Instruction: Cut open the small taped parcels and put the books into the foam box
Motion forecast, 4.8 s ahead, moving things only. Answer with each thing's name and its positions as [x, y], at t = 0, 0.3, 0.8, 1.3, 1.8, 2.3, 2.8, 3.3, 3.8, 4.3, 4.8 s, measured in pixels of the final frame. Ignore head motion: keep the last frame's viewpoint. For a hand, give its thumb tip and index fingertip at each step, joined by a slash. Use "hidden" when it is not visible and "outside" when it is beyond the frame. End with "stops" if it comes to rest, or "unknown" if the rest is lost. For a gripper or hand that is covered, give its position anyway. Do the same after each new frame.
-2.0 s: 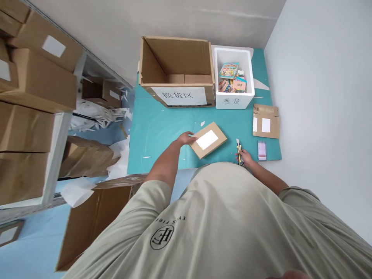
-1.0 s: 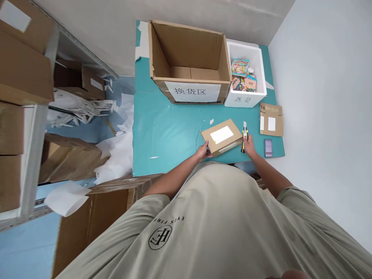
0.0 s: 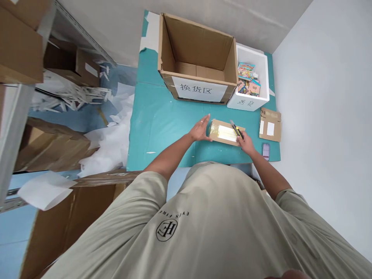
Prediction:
yellow and black utility knife: [237, 130] [227, 135] [223, 134] [234, 136] [234, 138] [236, 136] [246, 136] [247, 138] stops
left hand: [214, 143]/[212, 117] [216, 144]/[218, 120] [215, 147]/[217, 125] [214, 148]/[215, 126] [217, 150]/[217, 126] [218, 147]/[223, 127] [214, 147]/[219, 127] [230, 136]/[225, 125] [231, 136]/[231, 125] stops
right hand: [235, 135]/[236, 133] [230, 138]/[230, 135] [226, 137]/[224, 135] [236, 139]/[234, 138] [240, 139]/[238, 138] [242, 138]/[238, 136] [252, 137]/[249, 136] [256, 139]/[249, 136] [254, 142]/[248, 138] [258, 142]/[250, 138] [257, 141]/[249, 137]

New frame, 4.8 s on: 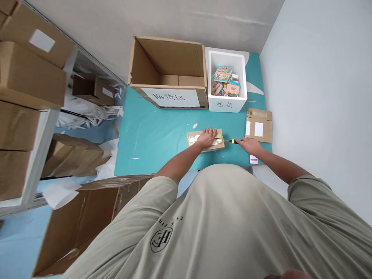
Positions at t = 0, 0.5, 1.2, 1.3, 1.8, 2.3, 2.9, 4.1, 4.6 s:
small taped cardboard parcel: [206, 140] [206, 141] [207, 142] [207, 143] [208, 144] [207, 142] [206, 142] [206, 139] [212, 135]
yellow and black utility knife: [234, 141] [228, 140] [231, 134] [231, 135] [234, 139] [237, 147] [234, 144] [242, 146] [241, 139]
left hand: [214, 139]/[216, 129] [213, 140]/[215, 130] [212, 139]/[217, 134] [213, 141]/[218, 138] [220, 153]/[220, 144] [219, 153]/[218, 141] [219, 153]/[218, 142] [213, 149]/[217, 142] [208, 147]/[209, 145]
right hand: [242, 144]/[235, 139] [236, 143]/[229, 138] [239, 136]/[232, 131] [237, 138]/[232, 133] [239, 144]/[237, 140] [234, 148]/[233, 148] [228, 145]/[230, 147] [238, 147]/[240, 148] [238, 136]/[239, 138]

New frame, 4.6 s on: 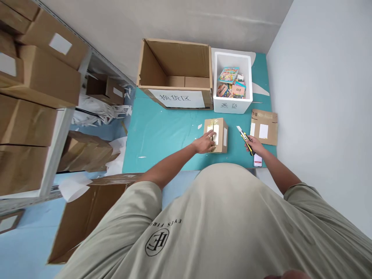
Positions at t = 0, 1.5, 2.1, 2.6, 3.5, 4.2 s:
yellow and black utility knife: [245, 140] [231, 135] [234, 135] [232, 134] [233, 130] [237, 138]
left hand: [211, 148]/[213, 146] [207, 137]/[209, 130] [207, 138]/[209, 130] [207, 137]/[209, 130] [206, 140]/[210, 133] [217, 147]/[214, 140]
right hand: [242, 138]/[243, 139] [238, 138]/[231, 133] [239, 139]/[233, 133] [237, 138]/[232, 132] [240, 134]/[231, 129] [237, 141]/[235, 139]

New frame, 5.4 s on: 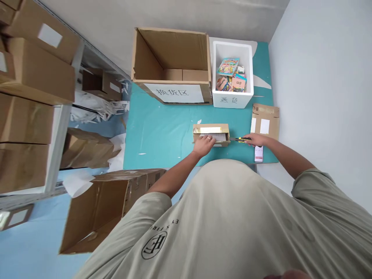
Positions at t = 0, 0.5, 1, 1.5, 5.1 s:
yellow and black utility knife: [240, 139] [241, 149] [240, 149] [240, 157] [240, 157]
thin white wrapping sheet: [218, 138] [218, 138] [218, 138] [206, 130] [178, 125]
left hand: [212, 143]/[213, 143] [200, 143]/[199, 149] [207, 147]/[207, 148] [206, 140]/[206, 124] [180, 128]/[181, 132]
right hand: [242, 143]/[240, 141] [239, 145]/[238, 146] [238, 149]/[240, 144] [230, 139]/[229, 137] [224, 135]/[224, 132]

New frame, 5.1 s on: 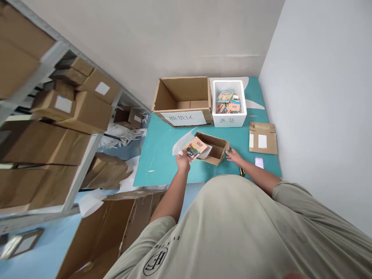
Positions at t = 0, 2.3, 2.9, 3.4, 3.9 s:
small taped cardboard parcel: [212, 149] [203, 136] [202, 143] [202, 135] [213, 134]
small peach-covered book: [196, 148] [185, 170] stops
thin white wrapping sheet: [184, 143] [180, 173] stops
left hand: [186, 146]/[187, 150] [175, 124]/[191, 129] [180, 127]/[186, 128] [186, 131]/[190, 127] [195, 131]/[195, 127]
right hand: [225, 151]/[226, 148] [219, 150]/[221, 150] [219, 155]/[224, 163] [223, 149]/[229, 148] [235, 144]/[240, 141]

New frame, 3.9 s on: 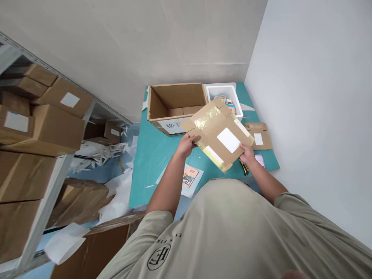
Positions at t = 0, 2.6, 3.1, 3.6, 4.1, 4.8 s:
small taped cardboard parcel: [218, 135] [259, 137] stops
small peach-covered book: [189, 177] [192, 175] [200, 144] [210, 134] [224, 130] [229, 131]
left hand: [199, 134]/[197, 132] [194, 174]/[190, 174] [199, 145]/[199, 143] [222, 143]/[199, 127] [216, 130]/[215, 134] [212, 130]/[214, 127]
right hand: [238, 143]/[241, 140] [237, 166]/[243, 162] [210, 145]/[206, 146] [219, 129]/[202, 134] [234, 122]/[220, 127] [240, 132]/[231, 126]

